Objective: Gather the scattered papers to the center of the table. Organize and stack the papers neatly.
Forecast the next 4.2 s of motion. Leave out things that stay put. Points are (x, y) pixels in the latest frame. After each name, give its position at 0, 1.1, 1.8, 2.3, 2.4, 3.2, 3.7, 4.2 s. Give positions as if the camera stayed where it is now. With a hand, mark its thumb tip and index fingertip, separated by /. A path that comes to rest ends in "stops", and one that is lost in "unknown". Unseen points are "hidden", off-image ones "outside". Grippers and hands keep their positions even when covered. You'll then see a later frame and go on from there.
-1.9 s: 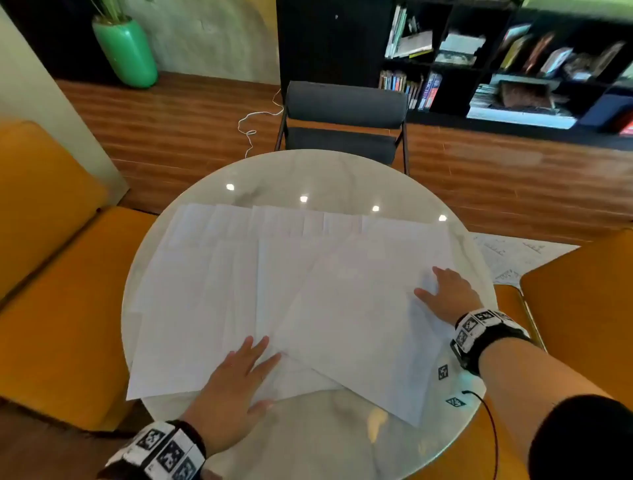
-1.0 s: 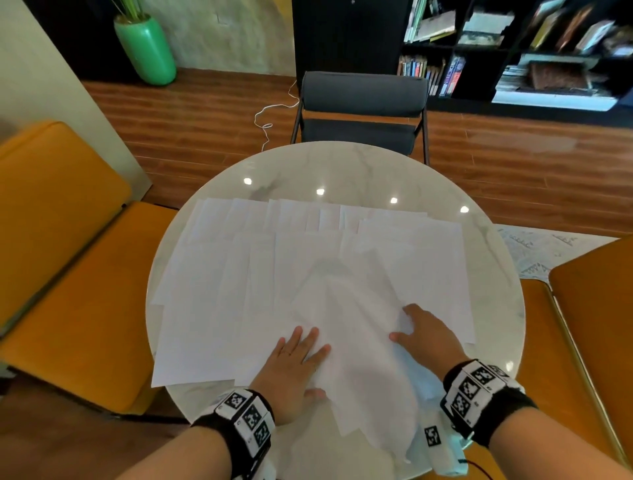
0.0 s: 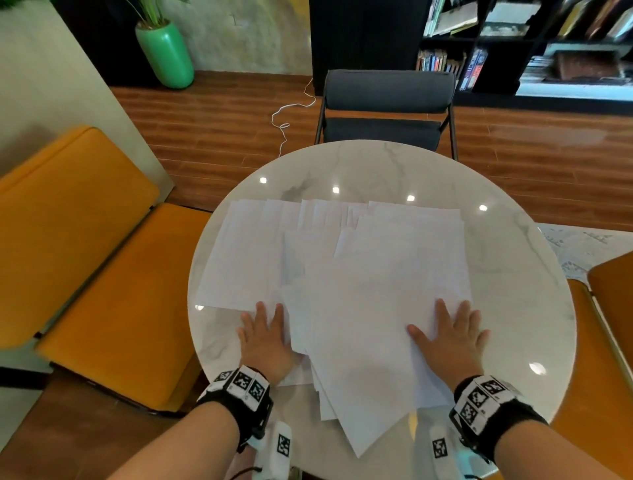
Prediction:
stack of white paper sheets: (351, 297) (360, 309) (353, 309) (357, 310) (357, 311) (342, 317) (332, 312) (328, 316)
left hand: (308, 342)/(277, 303) (295, 326)/(271, 297) (318, 342)/(293, 310) (283, 335)/(285, 350) (297, 353)/(294, 368) (280, 311)/(278, 318) (284, 307)/(274, 284) (286, 309)/(277, 299)
right hand: (413, 324)/(444, 300) (427, 333)/(435, 305) (361, 342)/(386, 319) (412, 322)/(416, 339) (410, 321)/(413, 339) (388, 312)/(402, 298) (379, 325)/(380, 281) (351, 317)/(361, 290)

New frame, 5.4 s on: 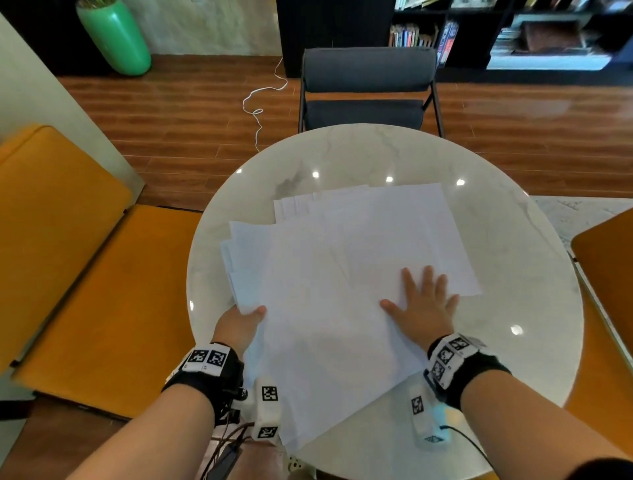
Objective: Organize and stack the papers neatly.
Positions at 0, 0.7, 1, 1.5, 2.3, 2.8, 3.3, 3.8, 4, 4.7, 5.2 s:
stack of white paper sheets: (336, 302) (316, 303) (311, 308) (295, 307) (296, 323) (297, 323) (286, 315) (285, 316) (285, 317) (286, 328) (288, 320)
left hand: (263, 303)/(253, 303) (274, 307)/(263, 299) (246, 318)/(239, 315) (239, 319)/(229, 319) (245, 327)/(239, 324) (260, 327)/(256, 318) (228, 324)/(226, 318) (230, 321)/(223, 319) (229, 322)/(222, 317) (240, 323)/(236, 315) (247, 317)/(238, 308)
right hand: (384, 298)/(408, 269) (324, 309)/(342, 280) (381, 283)/(406, 259) (380, 288)/(419, 256) (349, 300)/(353, 302) (315, 290)/(311, 295) (362, 289)/(408, 255) (403, 270)/(399, 271) (407, 259)/(407, 265) (422, 223)/(429, 213) (329, 302)/(336, 283)

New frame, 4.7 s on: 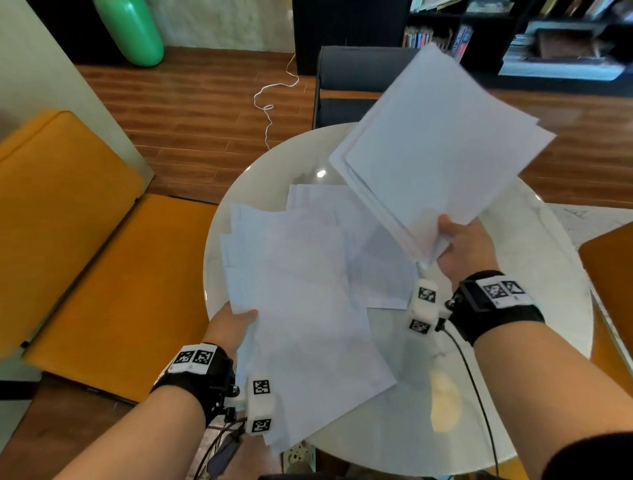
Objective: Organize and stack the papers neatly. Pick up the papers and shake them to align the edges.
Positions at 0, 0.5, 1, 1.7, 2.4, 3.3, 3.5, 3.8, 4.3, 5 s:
stack of white paper sheets: (302, 317) (304, 310) (307, 306) (308, 307) (304, 301) (311, 299) (302, 302) (295, 301) (354, 242) (426, 220)
left hand: (256, 310)/(251, 303) (264, 304)/(255, 296) (259, 308)/(254, 297) (247, 281)/(257, 298) (260, 299)/(255, 296) (251, 282)/(249, 297) (249, 270)/(256, 297) (264, 298)/(257, 291) (324, 258)/(321, 227) (376, 245)/(370, 223)
right hand: (440, 220)/(447, 211) (344, 294)/(350, 276) (384, 272)/(390, 271) (407, 227)/(406, 224) (367, 259)/(383, 265) (376, 244)/(374, 237) (358, 294)/(380, 278) (333, 306)/(359, 277) (400, 268)/(401, 255) (467, 242)/(467, 228)

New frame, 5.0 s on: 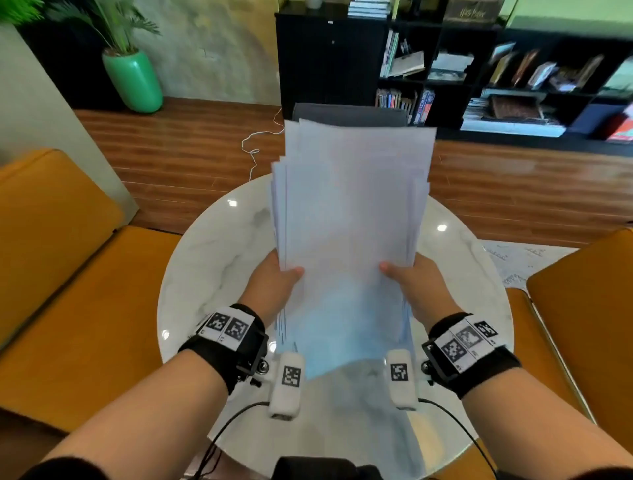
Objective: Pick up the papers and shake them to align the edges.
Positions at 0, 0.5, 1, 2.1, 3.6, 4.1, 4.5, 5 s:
stack of white paper sheets: (346, 245) (353, 232) (350, 239) (344, 261) (332, 265) (344, 265) (341, 275) (349, 251)
left hand: (301, 266)/(299, 247) (317, 247)/(308, 232) (302, 248)/(300, 222) (306, 258)/(305, 239) (308, 233)/(312, 226) (312, 251)/(308, 244) (306, 251)/(310, 233) (311, 231)/(314, 224)
right hand: (380, 265)/(383, 253) (383, 256)/(392, 240) (386, 266)/(393, 232) (376, 272)/(384, 247) (373, 237)/(363, 222) (382, 262)/(383, 239) (387, 258)/(388, 237) (390, 235)/(393, 220)

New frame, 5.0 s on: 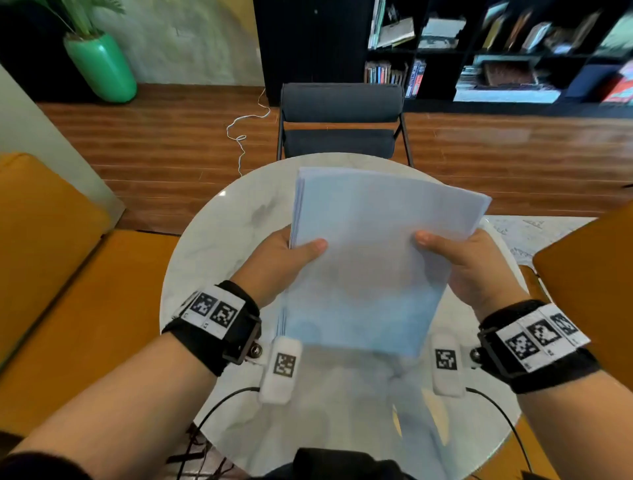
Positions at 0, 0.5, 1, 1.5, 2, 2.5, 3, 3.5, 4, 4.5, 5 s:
stack of white paper sheets: (371, 259) (356, 268) (355, 263) (358, 271) (347, 276) (343, 245) (341, 275) (339, 277) (349, 254) (345, 288) (342, 271)
left hand: (327, 240)/(328, 231) (318, 258)/(315, 254) (310, 253)/(312, 247) (333, 236)/(329, 233) (279, 245)/(293, 245) (287, 257)/(285, 246) (291, 288)/(288, 284) (269, 254)/(269, 264) (276, 210)/(282, 175) (295, 264)/(306, 257) (300, 281)/(305, 274)
right hand: (416, 238)/(417, 220) (391, 272)/(401, 243) (392, 264)/(396, 247) (389, 242)/(390, 234) (414, 250)/(398, 241) (385, 269)/(394, 255) (380, 293)/(386, 286) (404, 264)/(403, 254) (395, 248)/(398, 238) (386, 281)/(377, 266) (372, 289)/(374, 272)

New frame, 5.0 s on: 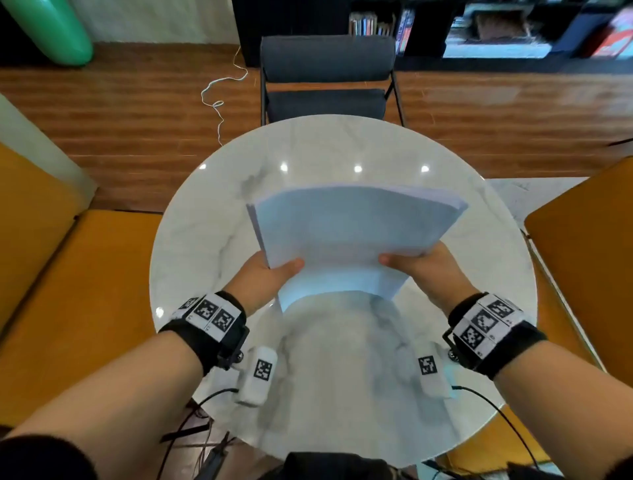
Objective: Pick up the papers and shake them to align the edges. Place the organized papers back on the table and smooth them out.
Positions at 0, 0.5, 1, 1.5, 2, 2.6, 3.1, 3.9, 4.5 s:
stack of white paper sheets: (348, 242) (352, 237) (348, 254) (366, 249) (348, 208) (346, 246) (333, 242) (326, 267) (322, 272)
left hand: (303, 255)/(308, 248) (300, 264)/(299, 260) (292, 232)/(286, 235) (273, 256)/(296, 236) (279, 227)/(287, 220) (290, 270)/(288, 259) (266, 225)/(266, 226) (279, 267)/(261, 239) (289, 263)/(265, 238)
right hand: (381, 261)/(383, 242) (372, 269)/(377, 256) (407, 226)/(395, 205) (445, 230)/(427, 207) (403, 235)/(408, 221) (389, 267)/(392, 259) (412, 217)/(413, 188) (373, 249)/(372, 263) (359, 262)/(382, 237)

